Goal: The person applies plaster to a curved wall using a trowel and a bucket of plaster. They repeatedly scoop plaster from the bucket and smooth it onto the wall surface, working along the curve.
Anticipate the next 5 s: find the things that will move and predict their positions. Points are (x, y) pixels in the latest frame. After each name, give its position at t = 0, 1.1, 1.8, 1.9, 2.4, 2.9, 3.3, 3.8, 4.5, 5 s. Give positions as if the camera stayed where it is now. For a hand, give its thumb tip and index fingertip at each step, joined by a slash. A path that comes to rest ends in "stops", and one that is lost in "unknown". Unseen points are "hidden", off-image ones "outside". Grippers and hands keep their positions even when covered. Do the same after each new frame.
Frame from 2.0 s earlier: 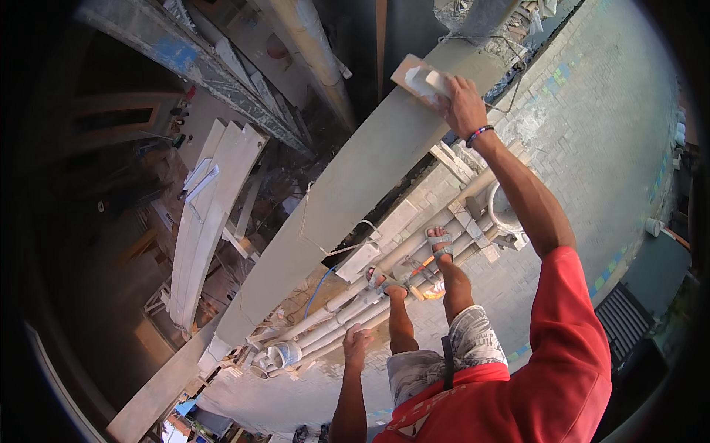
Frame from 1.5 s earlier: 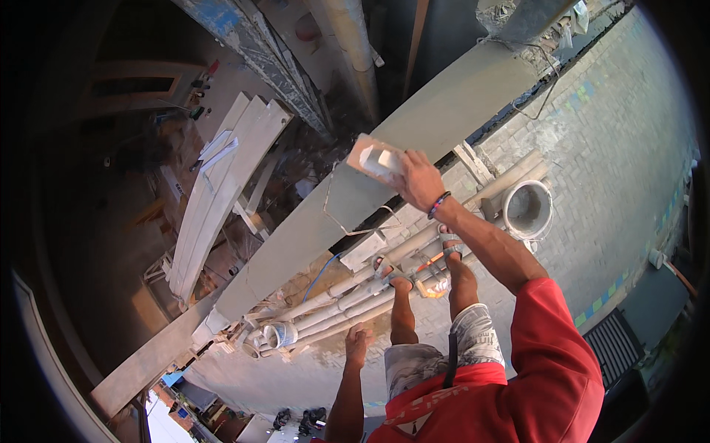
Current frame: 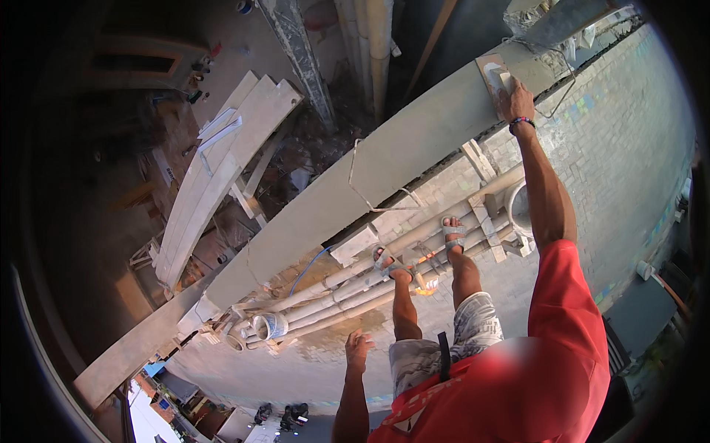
plastering trowel: (497, 82) (494, 88) (519, 80) (523, 75) (497, 68) (452, 92) (393, 166) (496, 129) (479, 98) (497, 90)
left hand: (363, 336)/(361, 329) (359, 323)/(357, 317) (357, 320)/(352, 314) (359, 323)/(355, 317) (354, 331)/(350, 325) (355, 337)/(352, 329) (364, 340)/(363, 333) (357, 323)/(356, 315) (367, 328)/(366, 322) (368, 321)/(367, 315)
right hand: (501, 91)/(511, 78) (497, 108)/(506, 90) (523, 98)/(529, 80) (529, 91)/(536, 76) (497, 90)/(505, 73) (465, 113)/(473, 93) (418, 167)/(421, 144) (508, 139)/(504, 116) (478, 106)/(473, 83) (500, 100)/(491, 75)

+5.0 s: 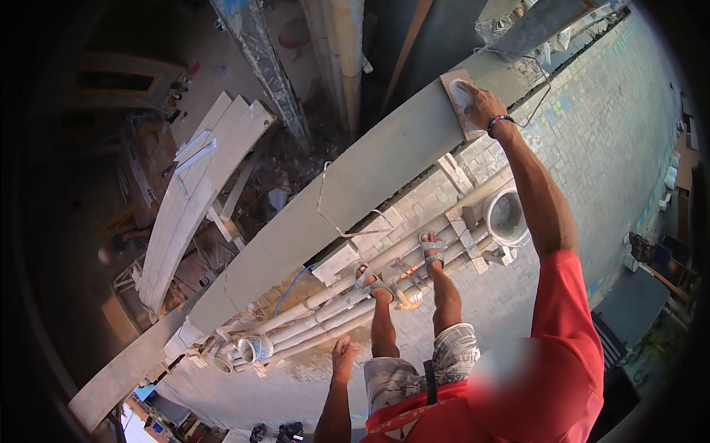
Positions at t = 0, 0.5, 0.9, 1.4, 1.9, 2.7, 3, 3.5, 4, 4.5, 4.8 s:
plastering trowel: (464, 102) (472, 92) (416, 124) (446, 121) (384, 154) (491, 151) (483, 94) (415, 128) (364, 165) (419, 118) (491, 123)
left hand: (350, 343)/(348, 337) (353, 345)/(351, 339) (353, 343)/(352, 339) (353, 353)/(351, 348) (346, 343)/(345, 337) (356, 351)/(356, 346) (348, 342)/(347, 336) (350, 340)/(349, 335) (354, 342)/(354, 338) (350, 331)/(348, 324) (355, 327)/(353, 322)
right hand: (467, 112)/(457, 87) (467, 97)/(460, 83) (425, 129)/(413, 114) (442, 123)/(440, 103) (386, 165)/(384, 151) (492, 156)/(490, 131) (483, 98)/(489, 80) (426, 141)/(434, 120) (377, 178)/(381, 157) (430, 130)/(435, 113) (499, 128)/(507, 113)

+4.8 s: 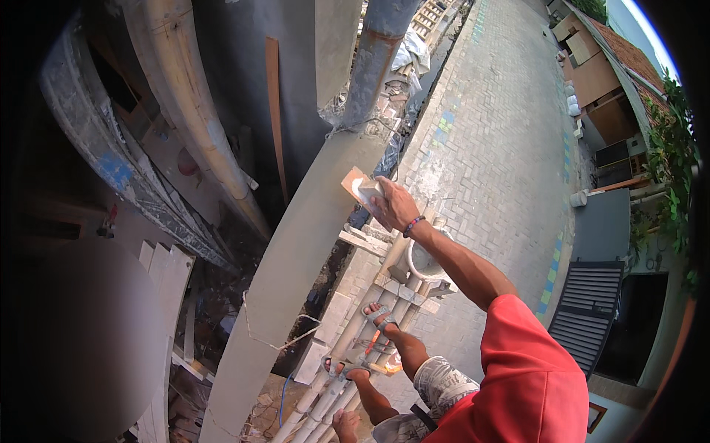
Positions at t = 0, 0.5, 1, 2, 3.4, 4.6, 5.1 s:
plastering trowel: (368, 196) (361, 218) (322, 218) (300, 244) (251, 369) (299, 290) (250, 382)
left hand: (341, 412)/(339, 408) (332, 395)/(328, 389) (348, 404)/(344, 402) (342, 394)/(333, 387) outside outside outside
right hand: (377, 198)/(380, 180) (373, 229)/(374, 206) (340, 227)/(336, 211) (312, 252)/(310, 234) (268, 368)/(257, 354) (301, 297)/(310, 281) (264, 380)/(254, 364)

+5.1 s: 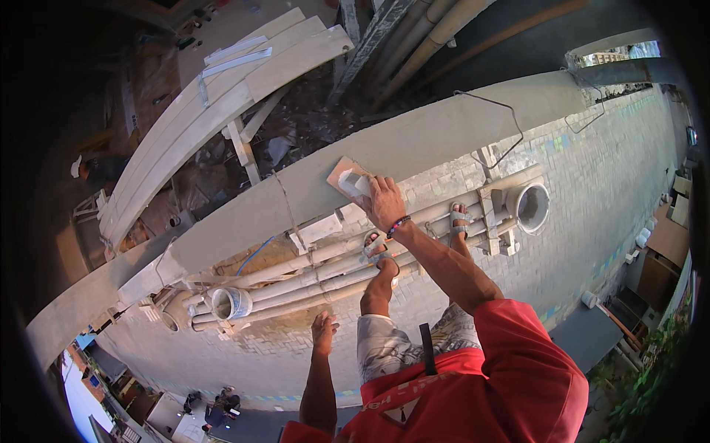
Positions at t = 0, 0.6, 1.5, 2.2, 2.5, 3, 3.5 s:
plastering trowel: (353, 183) (350, 171) (455, 130) (455, 197) (539, 208) (536, 299) (566, 259)
left hand: (330, 317)/(327, 311) (332, 327)/(330, 322) (326, 324)/(325, 319) (331, 310)/(328, 303) (332, 308)/(330, 301) (353, 282)/(347, 275) (406, 260)/(393, 250)
right hand: (373, 189)/(380, 166) (351, 187)/(361, 168) (455, 133)/(469, 126) (456, 202)/(462, 187) (548, 214)/(541, 211) (538, 298)/(537, 299) (571, 260)/(566, 260)

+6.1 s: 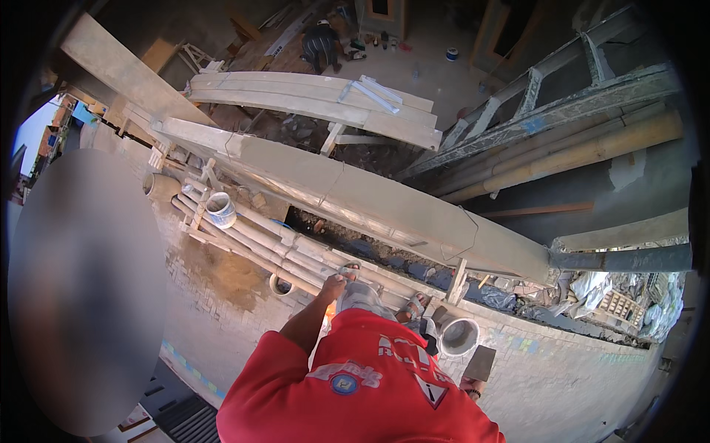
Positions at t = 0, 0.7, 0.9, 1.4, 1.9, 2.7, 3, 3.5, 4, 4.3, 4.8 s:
plastering trowel: (479, 364) (488, 366) (488, 370) (487, 377) (443, 404) (410, 392) (447, 378) (481, 328) (472, 334) (480, 328) (485, 327)
white plaster bucket: (457, 336) (457, 336) (457, 336) (457, 336) (457, 336) (459, 337) (467, 333) (494, 320) (517, 327) (533, 325) (541, 323)
left hand: (350, 281)/(351, 283) (338, 300)/(337, 295) (337, 291)/(336, 288) (353, 290)/(350, 284) (415, 305)/(414, 300) (441, 333)/(438, 328) (459, 333)/(457, 329) (491, 312)/(487, 308) (508, 318)/(505, 313) (519, 314)/(514, 310) (518, 316)/(512, 312)
right hand: (481, 372)/(479, 371) (492, 373)/(490, 370) (492, 375)/(489, 372) (489, 383)/(487, 379) (446, 409)/(443, 405) (415, 397)/(411, 393) (451, 380)/(451, 380) (481, 333)/(488, 328) (481, 336)/(481, 334) (489, 326)/(485, 324) (492, 320)/(490, 313)

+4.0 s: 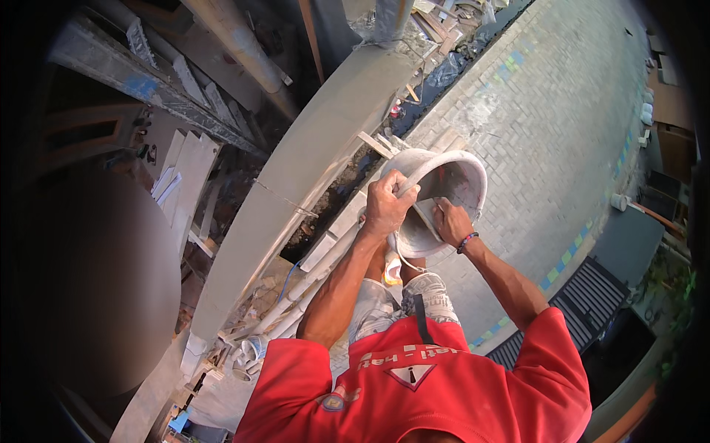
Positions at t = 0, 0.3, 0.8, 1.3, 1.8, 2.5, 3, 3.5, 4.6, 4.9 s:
plastering trowel: (428, 218) (418, 220) (415, 223) (458, 207) (396, 89) (391, 76) (348, 112) (382, 81) (377, 67) (336, 122)
white plaster bucket: (433, 200) (432, 199) (429, 198) (395, 193) (372, 236) (375, 230) (369, 239) (371, 239) (362, 244) (362, 242)
left hand: (417, 189)/(407, 191) (409, 193)/(397, 199) (403, 213)/(390, 219) (357, 209)/(355, 221) (349, 256)/(348, 266) (353, 257)/(351, 267) (349, 261)/(348, 270) stops
right hand: (436, 208)/(437, 202) (421, 207)/(419, 204) (411, 207)/(398, 206) (473, 210)/(451, 197) (404, 102)/(413, 86) (401, 91)/(406, 72) (367, 122)/(364, 100) (385, 99)/(390, 80) (392, 77)/(391, 57) (357, 124)/(350, 103)

